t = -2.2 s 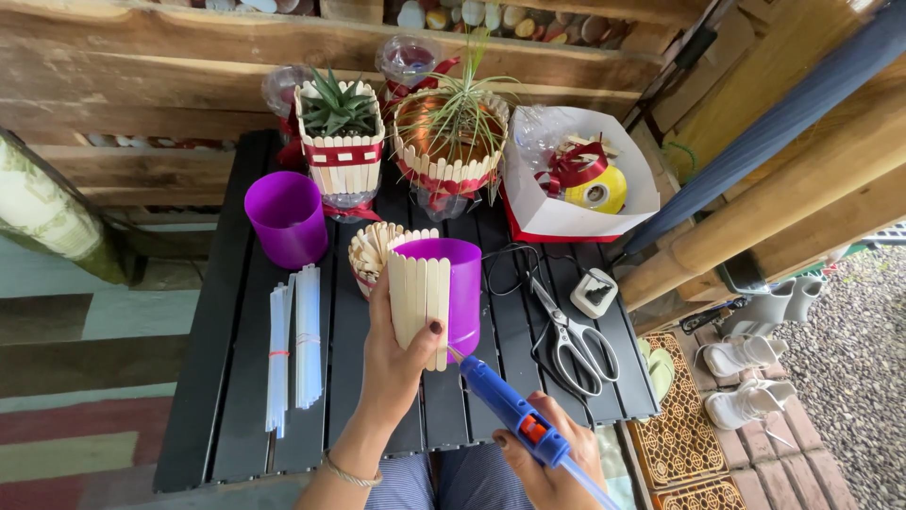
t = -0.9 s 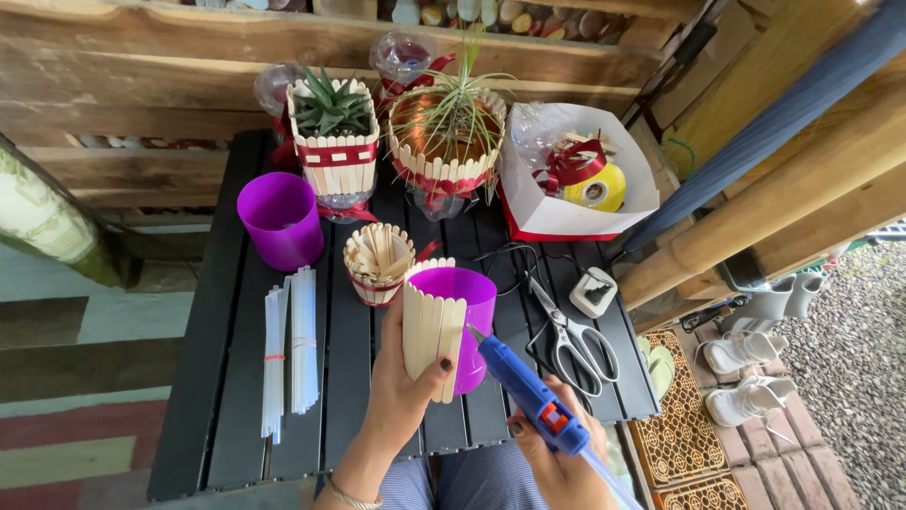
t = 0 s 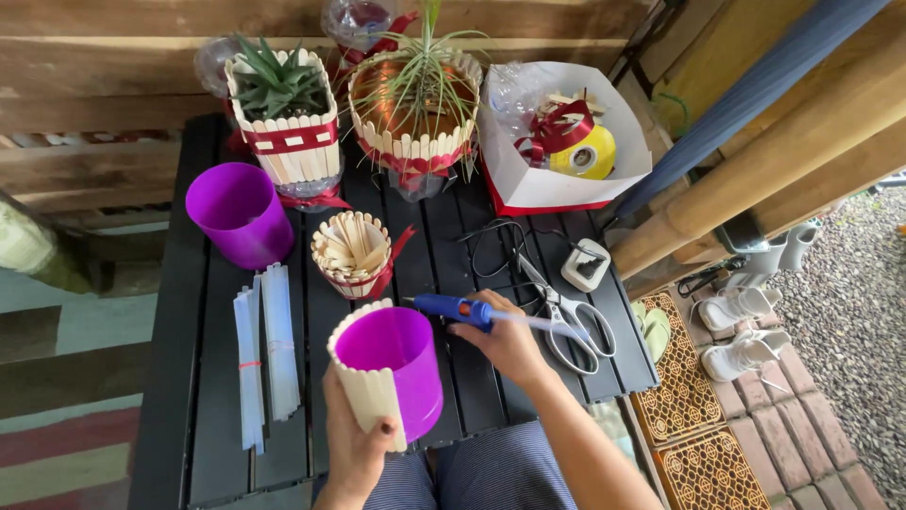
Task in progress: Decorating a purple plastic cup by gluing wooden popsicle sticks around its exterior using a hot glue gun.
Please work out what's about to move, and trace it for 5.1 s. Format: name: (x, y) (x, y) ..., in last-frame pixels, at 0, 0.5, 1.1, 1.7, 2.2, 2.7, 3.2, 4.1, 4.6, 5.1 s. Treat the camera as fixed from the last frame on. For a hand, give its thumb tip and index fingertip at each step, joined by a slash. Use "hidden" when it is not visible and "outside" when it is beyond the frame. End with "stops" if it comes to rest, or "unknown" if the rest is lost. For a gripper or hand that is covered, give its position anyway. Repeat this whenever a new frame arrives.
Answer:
purple cup partly covered with popsicle sticks: (386, 373) (394, 368) (409, 364) (410, 363) (410, 360) (416, 360) (409, 347) (401, 337) (406, 333) (408, 331)
blue hot glue gun: (459, 310) (469, 335) stops
wooden popsicle stick: hidden hidden hidden hidden hidden (368, 251) (400, 224) (417, 372) (415, 351) (420, 343)
left hand: (389, 416)/(354, 349) (393, 409)/(356, 344) (408, 400)/(376, 333) (410, 396)/(378, 330) (409, 388)/(381, 328) (413, 391)/(385, 328) (399, 371)/(381, 316) (405, 367)/(368, 300) (425, 367)/(372, 298) (426, 367)/(374, 300)
right hand: (452, 328)/(464, 308) (511, 360)/(517, 344) (361, 265)/(366, 282) (385, 220)/(364, 224) (384, 217)/(365, 220) (373, 225)/(359, 233) (444, 173)/(416, 146) (420, 306)/(380, 256) (427, 294)/(377, 237) (417, 299)/(379, 219)

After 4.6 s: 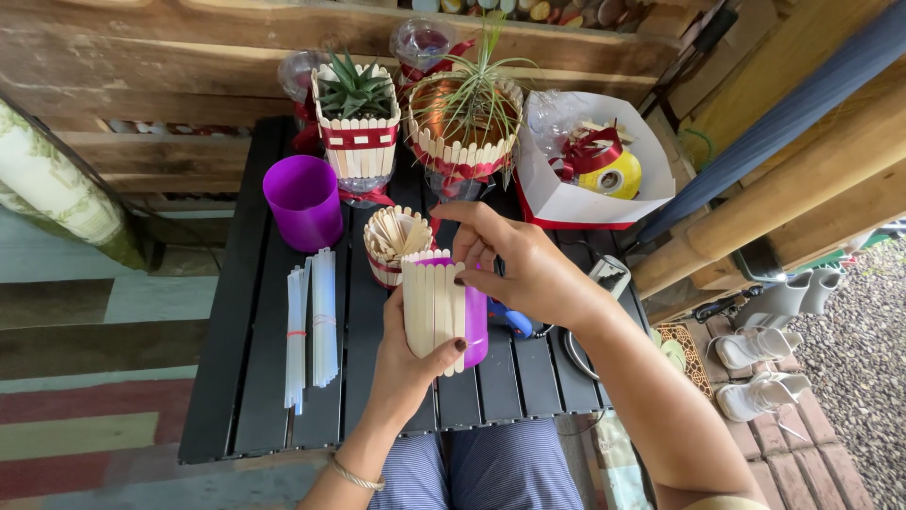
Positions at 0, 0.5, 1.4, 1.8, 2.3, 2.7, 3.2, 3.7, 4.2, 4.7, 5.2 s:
purple cup partly covered with popsicle sticks: (444, 312) (446, 310) (462, 322) (460, 323) (459, 325) (450, 324) (447, 327) (449, 317) (453, 314) (462, 331) (461, 333)
wooden popsicle stick: (459, 319) (459, 318) (475, 339) (475, 343) (475, 339) (466, 339) (461, 342) (464, 328) (471, 326) (480, 353) (476, 350)
left hand: (462, 341)/(415, 281) (462, 341)/(417, 283) (473, 360)/(437, 292) (476, 360)/(433, 290) (472, 353)/(432, 291) (457, 343)/(426, 291) (453, 348)/(424, 300) (455, 337)/(426, 295) (462, 337)/(428, 292) (470, 361)/(437, 302) (465, 355)/(438, 302)
right hand: (473, 271)/(437, 216) (463, 277)/(441, 201) (584, 324)/(538, 269) (485, 309)/(470, 296) (485, 305)/(466, 292) (480, 316)/(460, 280) (475, 324)/(468, 274) (512, 349)/(522, 273) (479, 367)/(487, 288) (477, 344)/(482, 323) (471, 335)/(464, 316)

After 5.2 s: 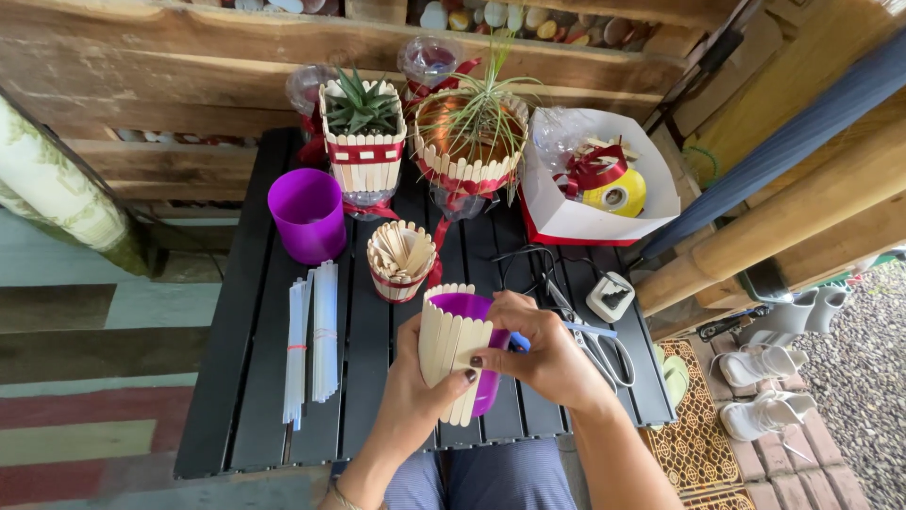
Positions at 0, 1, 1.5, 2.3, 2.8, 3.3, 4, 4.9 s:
purple cup partly covered with popsicle sticks: (462, 353) (462, 351) (460, 341) (460, 345) (465, 340) (462, 335) (443, 334) (447, 353)
wooden popsicle stick: (477, 371) (484, 362) (482, 359) (477, 357) (478, 348) (481, 346) (437, 352) (441, 368)
left hand: (466, 376)/(439, 319) (476, 403)/(427, 308) (477, 397)/(422, 307) (477, 398)/(428, 312) (474, 396)/(432, 307) (476, 386)/(423, 300) (444, 388)/(423, 309) (441, 401)/(428, 322)
right hand: (472, 356)/(465, 337) (481, 341)/(481, 335) (474, 347)/(481, 334) (467, 347)/(469, 334) (476, 336)/(472, 326) (475, 342)/(487, 326) outside/(691, 420) (432, 256)/(420, 242)

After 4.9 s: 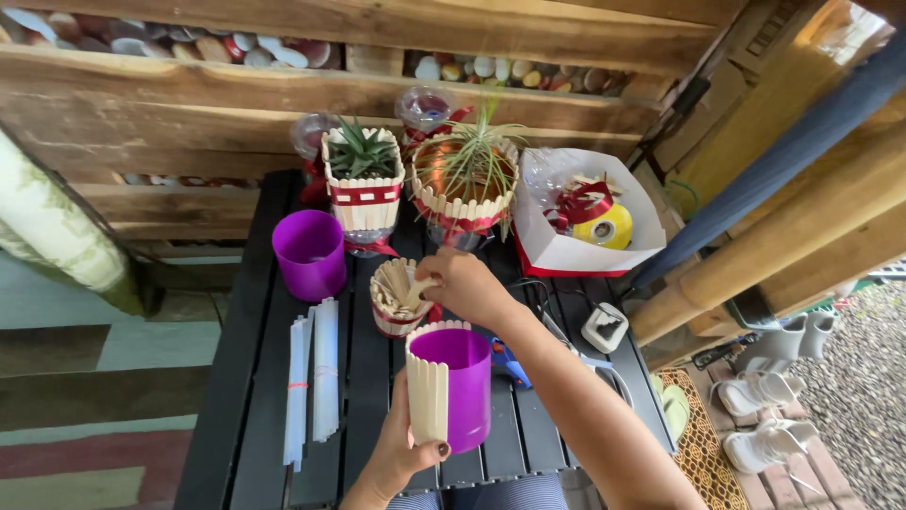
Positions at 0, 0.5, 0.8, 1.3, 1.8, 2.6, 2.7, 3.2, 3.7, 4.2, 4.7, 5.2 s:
purple cup partly covered with popsicle sticks: (449, 387) (434, 374) (467, 399) (449, 359) (445, 361) (452, 364) stops
blue hot glue gun: (507, 358) (507, 358) (524, 369) (608, 383) (546, 420) stops
wooden popsicle stick: (443, 402) (422, 384) (465, 431) (450, 373) (450, 378) (463, 387) stops
left hand: (445, 436)/(429, 356) (430, 425)/(419, 355) (456, 462)/(435, 354) (446, 416)/(412, 332) (439, 420)/(407, 332) (448, 420)/(413, 337) (447, 421)/(414, 336) (450, 421)/(414, 338) (442, 419)/(410, 336) (448, 421)/(416, 338) stops
right hand: (431, 291)/(420, 277) (536, 379)/(533, 386) (514, 377)/(518, 353) (582, 403)/(575, 395) (531, 442)/(530, 408) (523, 439)/(519, 433) (522, 438)/(518, 434) (520, 437)/(517, 430) (523, 437)/(520, 429) (521, 438)/(526, 425) (520, 437)/(530, 421) (519, 438)/(529, 428)

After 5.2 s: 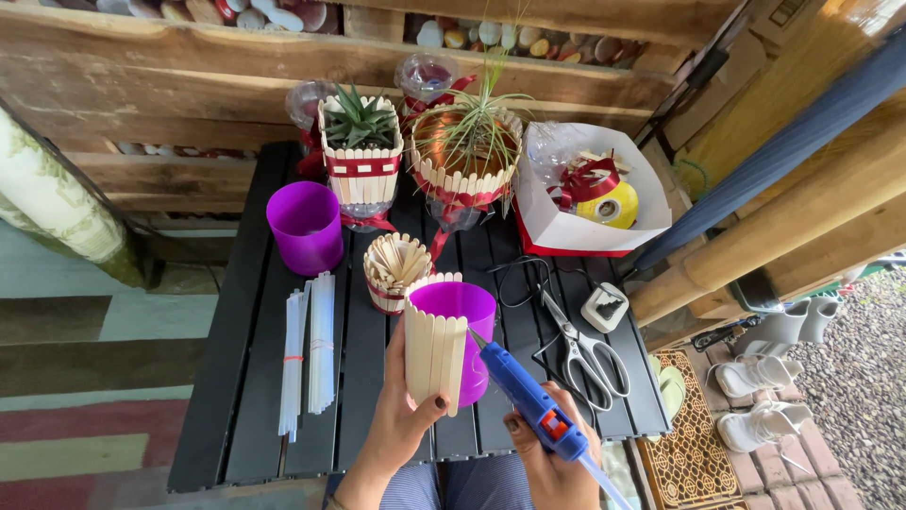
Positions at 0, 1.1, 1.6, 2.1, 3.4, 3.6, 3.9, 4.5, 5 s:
purple cup partly covered with popsicle sticks: (449, 341) (444, 323) (440, 308) (442, 301) (455, 325) (455, 336) (453, 336) (450, 330) (443, 316)
blue hot glue gun: (531, 398) (525, 409) (519, 415) (519, 418) (533, 402) (545, 398) (545, 393) (535, 397) (523, 411)
wooden popsicle stick: (459, 366) (454, 346) (450, 328) (451, 318) (462, 345) (462, 357) (460, 359) (459, 353) (451, 337)
left hand: (441, 398)/(410, 313) (438, 379)/(405, 298) (435, 364)/(399, 283) (438, 354)/(400, 275) (443, 378)/(414, 294) (442, 386)/(415, 300) (442, 390)/(411, 304) (439, 384)/(408, 298) (433, 372)/(401, 287)
right hand: (512, 415)/(523, 406) (505, 425)/(523, 413) (501, 433)/(516, 419) (502, 438)/(522, 423) (514, 423)/(537, 409) (522, 417)/(543, 403) (526, 413)/(535, 401) (516, 420)/(541, 399) (504, 431)/(527, 416)

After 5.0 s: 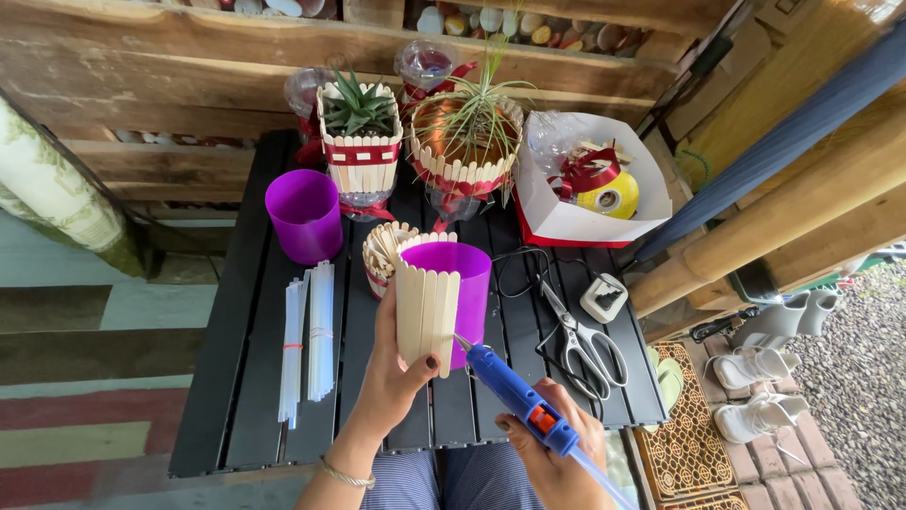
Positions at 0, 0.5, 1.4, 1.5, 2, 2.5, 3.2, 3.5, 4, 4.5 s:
purple cup partly covered with popsicle sticks: (442, 303) (441, 299) (450, 314) (449, 311) (445, 300) (454, 311) stops
blue hot glue gun: (521, 398) (521, 404) (534, 380) (533, 386) (525, 404) (540, 385) (553, 374) (545, 378) (541, 383) (544, 373)
wooden popsicle stick: (450, 324) (448, 319) (457, 335) (456, 332) (452, 321) (460, 333) stops
left hand: (431, 358)/(401, 275) (431, 353)/(400, 271) (436, 366)/(410, 284) (436, 363)/(408, 281) (435, 353)/(405, 271) (438, 365)/(412, 280) stops
right hand: (502, 418)/(524, 403) (502, 423)/(525, 408) (515, 402)/(543, 382) (514, 406)/(538, 391) (506, 425)/(530, 410) (517, 409)/(547, 390) (530, 397)/(559, 374) (524, 400)/(553, 380) (521, 404)/(551, 384) (523, 397)/(553, 381)

